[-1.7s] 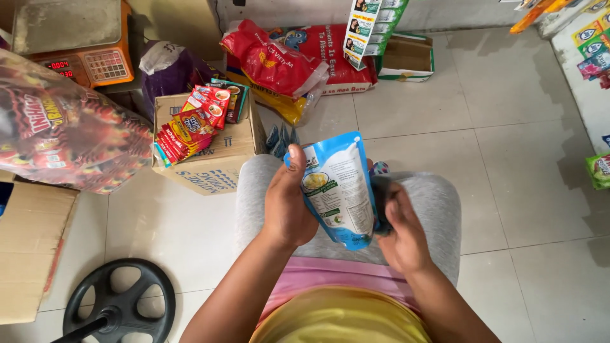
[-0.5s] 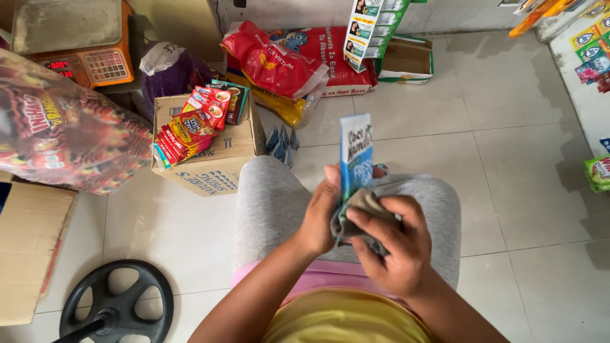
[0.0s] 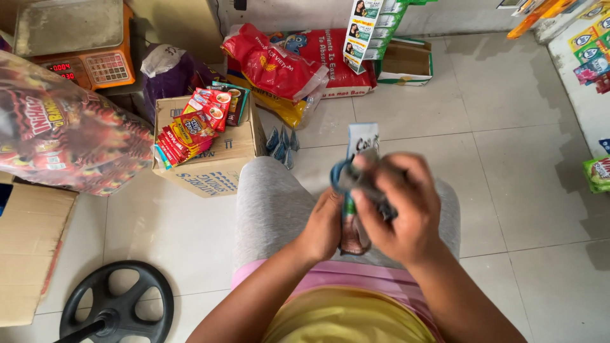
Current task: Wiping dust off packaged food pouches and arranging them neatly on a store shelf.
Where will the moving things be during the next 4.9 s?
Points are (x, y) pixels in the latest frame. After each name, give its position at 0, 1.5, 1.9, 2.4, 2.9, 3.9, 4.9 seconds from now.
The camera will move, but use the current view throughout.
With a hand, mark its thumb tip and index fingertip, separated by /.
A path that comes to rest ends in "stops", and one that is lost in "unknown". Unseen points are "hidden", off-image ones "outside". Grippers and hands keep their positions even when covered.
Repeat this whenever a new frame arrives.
blue Coco Mama coconut milk pouch: (358, 189) (337, 165) (344, 173) (370, 197) (337, 153) (337, 167) (355, 182)
grey and blue wiping cloth: (362, 183) (352, 235) (360, 236) (410, 166) (369, 211) (358, 226) (379, 213)
left hand: (339, 178)/(372, 184) (302, 153)/(357, 136) (307, 161)/(357, 164) (370, 209)/(377, 200) (336, 169)/(346, 159) (328, 199)/(340, 144) (340, 208)/(353, 161)
right hand: (359, 190)/(366, 158) (354, 261)/(360, 220) (362, 256)/(370, 214) (401, 177)/(423, 146) (366, 226)/(383, 200) (361, 240)/(370, 211) (385, 221)/(390, 197)

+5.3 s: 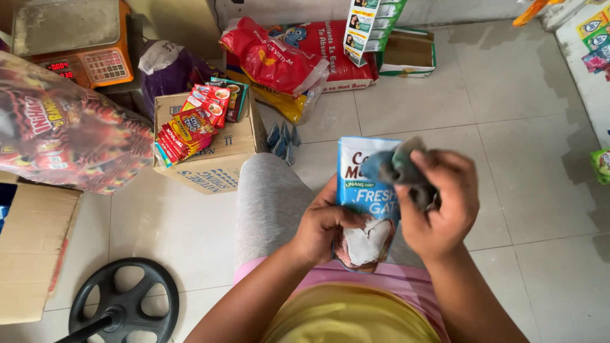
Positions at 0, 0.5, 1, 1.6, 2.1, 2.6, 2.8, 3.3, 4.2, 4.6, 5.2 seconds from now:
blue Coco Mama coconut milk pouch: (368, 200) (344, 170) (352, 174) (374, 213) (367, 216) (410, 103) (406, 35) outside outside hidden hidden
grey and blue wiping cloth: (402, 170) (369, 217) (361, 204) (401, 160) (430, 157) (490, 90) (485, 67) outside outside hidden hidden
left hand: (354, 224)/(367, 176) (331, 198)/(349, 144) (334, 174)/(350, 156) (374, 219)/(381, 185) (369, 230)/(377, 178) (404, 94)/(396, 79) (401, 30)/(392, 19) outside outside unknown
right hand: (398, 181)/(417, 158) (378, 228)/(383, 207) (368, 218)/(374, 192) (399, 173)/(404, 151) (427, 166)/(437, 145) (494, 94)/(486, 75) (492, 64)/(493, 60) outside outside unknown

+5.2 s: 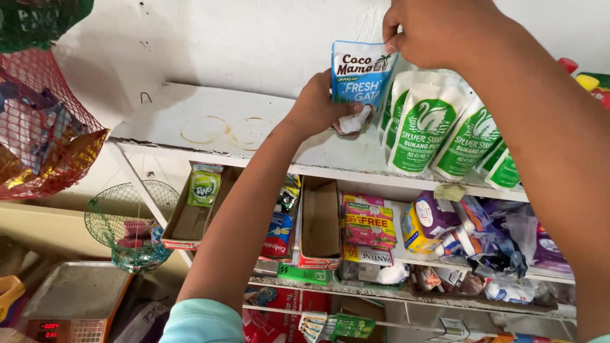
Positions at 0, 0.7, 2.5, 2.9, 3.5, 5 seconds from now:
grey and blue wiping cloth: hidden hidden (445, 21) (411, 182) outside outside
left hand: (359, 110)/(349, 87) (350, 111)/(340, 102) (339, 112)/(338, 108) (334, 103)/(330, 84) outside outside
right hand: (395, 46)/(392, 42) (400, 56)/(397, 49) (430, 37)/(430, 28) unknown

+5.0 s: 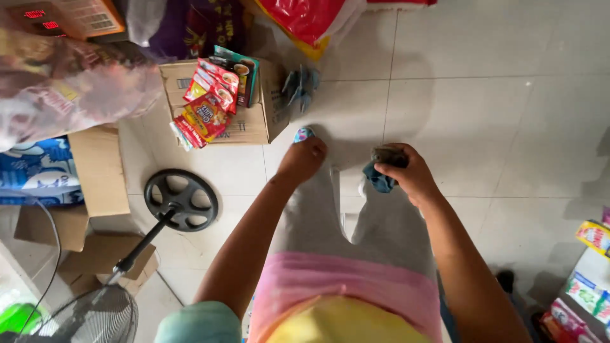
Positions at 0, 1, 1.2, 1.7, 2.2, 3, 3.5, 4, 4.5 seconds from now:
grey and blue wiping cloth: (385, 168) (359, 157) (361, 168) (293, 266) (258, 267) (291, 283) (269, 279) (274, 276) (292, 270)
blue Coco Mama coconut milk pouch: (305, 103) (321, 143) (323, 153) (277, 240) (239, 232) (275, 245) (269, 230) (271, 239) (281, 257)
left hand: (323, 153)/(324, 152) (317, 147)/(313, 144) (314, 165)/(315, 158) (253, 240)/(260, 240) (222, 271)/(226, 251) (259, 258)/(266, 242) (251, 245)/(257, 230) (253, 253)/(259, 237) (268, 267)/(275, 251)
right hand: (377, 170)/(384, 151) (353, 163)/(360, 147) (357, 171)/(362, 156) (285, 275)/(290, 243) (244, 270)/(251, 250) (288, 285)/(297, 276) (264, 278)/(267, 270) (271, 277)/(276, 268) (284, 269)/(292, 262)

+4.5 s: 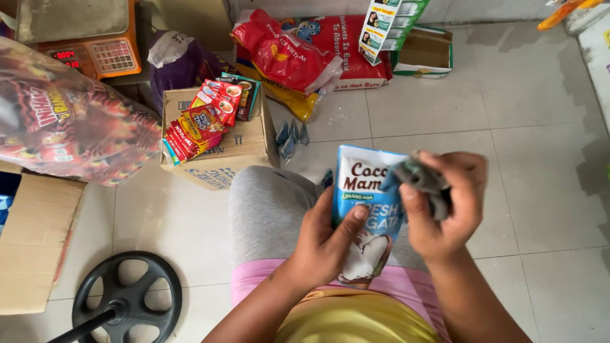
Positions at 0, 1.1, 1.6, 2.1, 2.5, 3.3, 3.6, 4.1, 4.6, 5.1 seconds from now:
grey and blue wiping cloth: (422, 183) (389, 216) (374, 239) (422, 168) (359, 245) (422, 182) (377, 206) (403, 198) (413, 202) (424, 192)
blue Coco Mama coconut milk pouch: (368, 212) (360, 194) (350, 183) (371, 206) (361, 188) (367, 209) (367, 230) (378, 215) (381, 216) (382, 210)
left hand: (360, 209)/(363, 190) (346, 190)/(350, 176) (337, 181)/(341, 168) (364, 206)/(366, 189) (340, 186)/(348, 174) (362, 217)/(354, 189) (378, 237)/(369, 219) (377, 230)/(368, 206) (377, 231)/(369, 210) (371, 228)/(365, 195)
right hand: (402, 190)/(424, 161) (375, 221)/(385, 193) (371, 243)/(382, 213) (401, 174)/(428, 147) (359, 252)/(367, 224) (401, 185)/(419, 159) (369, 202)/(385, 180) (397, 198)/(415, 174) (401, 202)/(423, 178) (410, 194)/(434, 172)

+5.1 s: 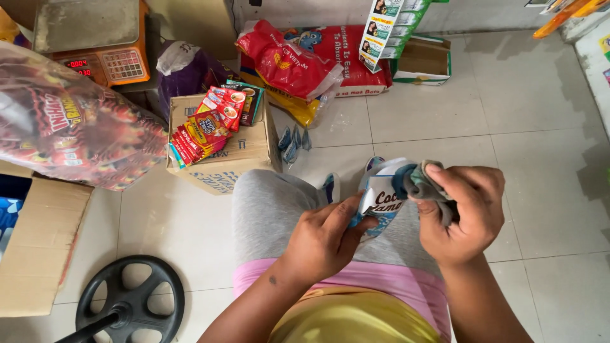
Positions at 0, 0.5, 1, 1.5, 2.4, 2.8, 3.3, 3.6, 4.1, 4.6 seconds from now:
grey and blue wiping cloth: (422, 187) (423, 191) (407, 204) (412, 176) (365, 204) (343, 233) (340, 223) (352, 215) (349, 223) (348, 219)
blue Coco Mama coconut milk pouch: (381, 207) (383, 205) (379, 222) (382, 218) (372, 199) (353, 189) (349, 188) (357, 185) (318, 161) (324, 158)
left hand: (371, 225)/(364, 192) (370, 227)/(367, 193) (372, 233)/(369, 206) (371, 215)/(380, 194) (332, 184)/(362, 182) (323, 170)/(348, 168) (314, 166)/(343, 168) (327, 169)/(354, 171) (286, 156)/(310, 144) (292, 161)/(318, 146)
right hand: (408, 189)/(431, 167) (410, 197)/(429, 174) (396, 211)/(414, 185) (398, 179)/(422, 156) (353, 209)/(357, 175) (342, 241)/(336, 213) (351, 226)/(342, 199) (355, 226)/(344, 200) (350, 235)/(344, 213) (348, 228)/(341, 210)

